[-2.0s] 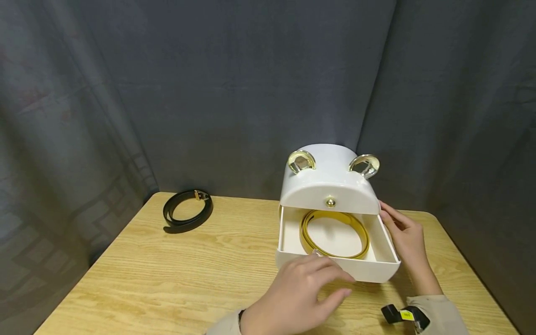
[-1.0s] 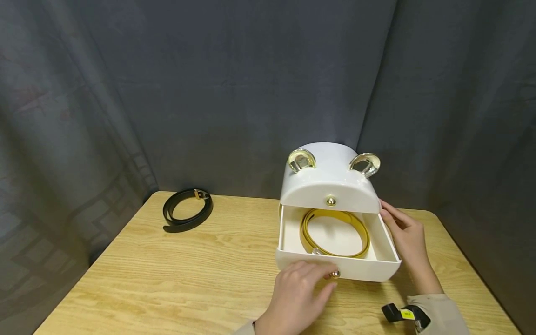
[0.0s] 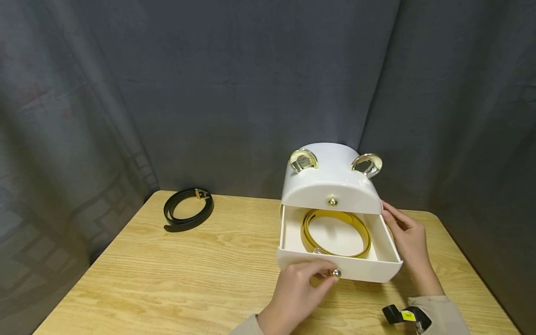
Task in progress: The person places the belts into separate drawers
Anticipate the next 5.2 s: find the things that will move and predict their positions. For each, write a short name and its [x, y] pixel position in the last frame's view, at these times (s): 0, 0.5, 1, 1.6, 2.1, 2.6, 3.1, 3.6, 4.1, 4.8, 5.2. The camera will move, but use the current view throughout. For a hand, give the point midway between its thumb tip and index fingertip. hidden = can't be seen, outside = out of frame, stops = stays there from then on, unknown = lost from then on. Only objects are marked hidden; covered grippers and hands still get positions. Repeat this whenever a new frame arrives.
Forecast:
white middle drawer with gold knob: [338, 247] [337, 245] [336, 242] [335, 239] [333, 236] [332, 232] [332, 229] [331, 226] stops
left hand: [343, 278] [342, 274] [339, 269] [336, 260] [335, 252] [335, 244] [334, 238] [334, 234] [334, 229] stops

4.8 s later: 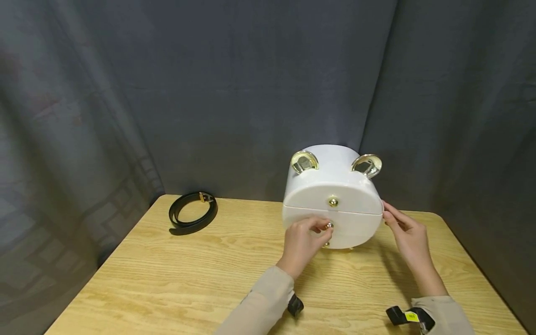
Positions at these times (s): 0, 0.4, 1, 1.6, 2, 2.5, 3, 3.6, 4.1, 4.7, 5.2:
left hand: [335, 227] [335, 227] [336, 227] [336, 227] [334, 230] [327, 238] [323, 241] [323, 245] [328, 245] [330, 246] [334, 246]

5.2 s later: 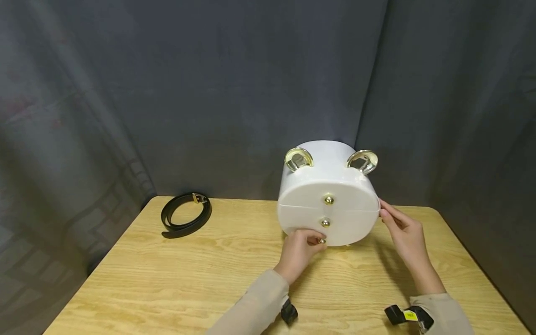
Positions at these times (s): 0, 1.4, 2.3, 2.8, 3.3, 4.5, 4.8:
white curved bottom drawer with gold knob: [326, 239] [325, 240] [326, 246] [326, 250] [327, 253] stops
left hand: [331, 245] [331, 250] [333, 264] [333, 271] [333, 278] [333, 286] [330, 289]

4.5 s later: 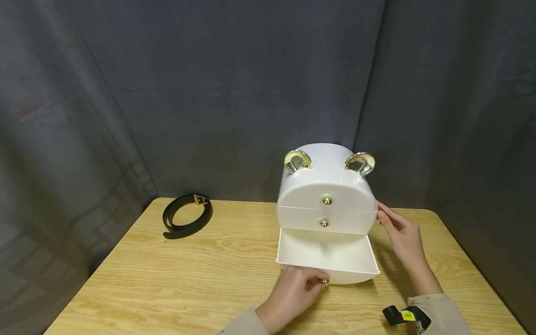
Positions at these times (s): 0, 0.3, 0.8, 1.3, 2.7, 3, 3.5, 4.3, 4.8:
left hand: [331, 286] [328, 289] [315, 297] [284, 289] [221, 255] [214, 249] [207, 235] [203, 214] [199, 213]

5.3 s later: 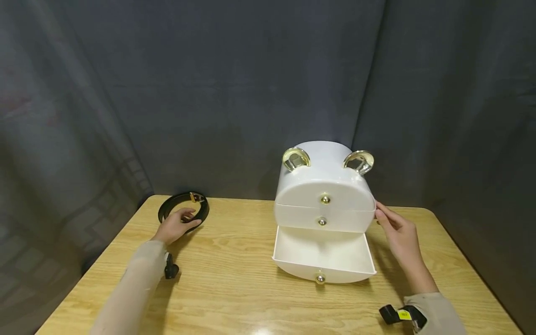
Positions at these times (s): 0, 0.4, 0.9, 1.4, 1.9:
left hand: [198, 217] [198, 223] [196, 221] [190, 214] [185, 213]

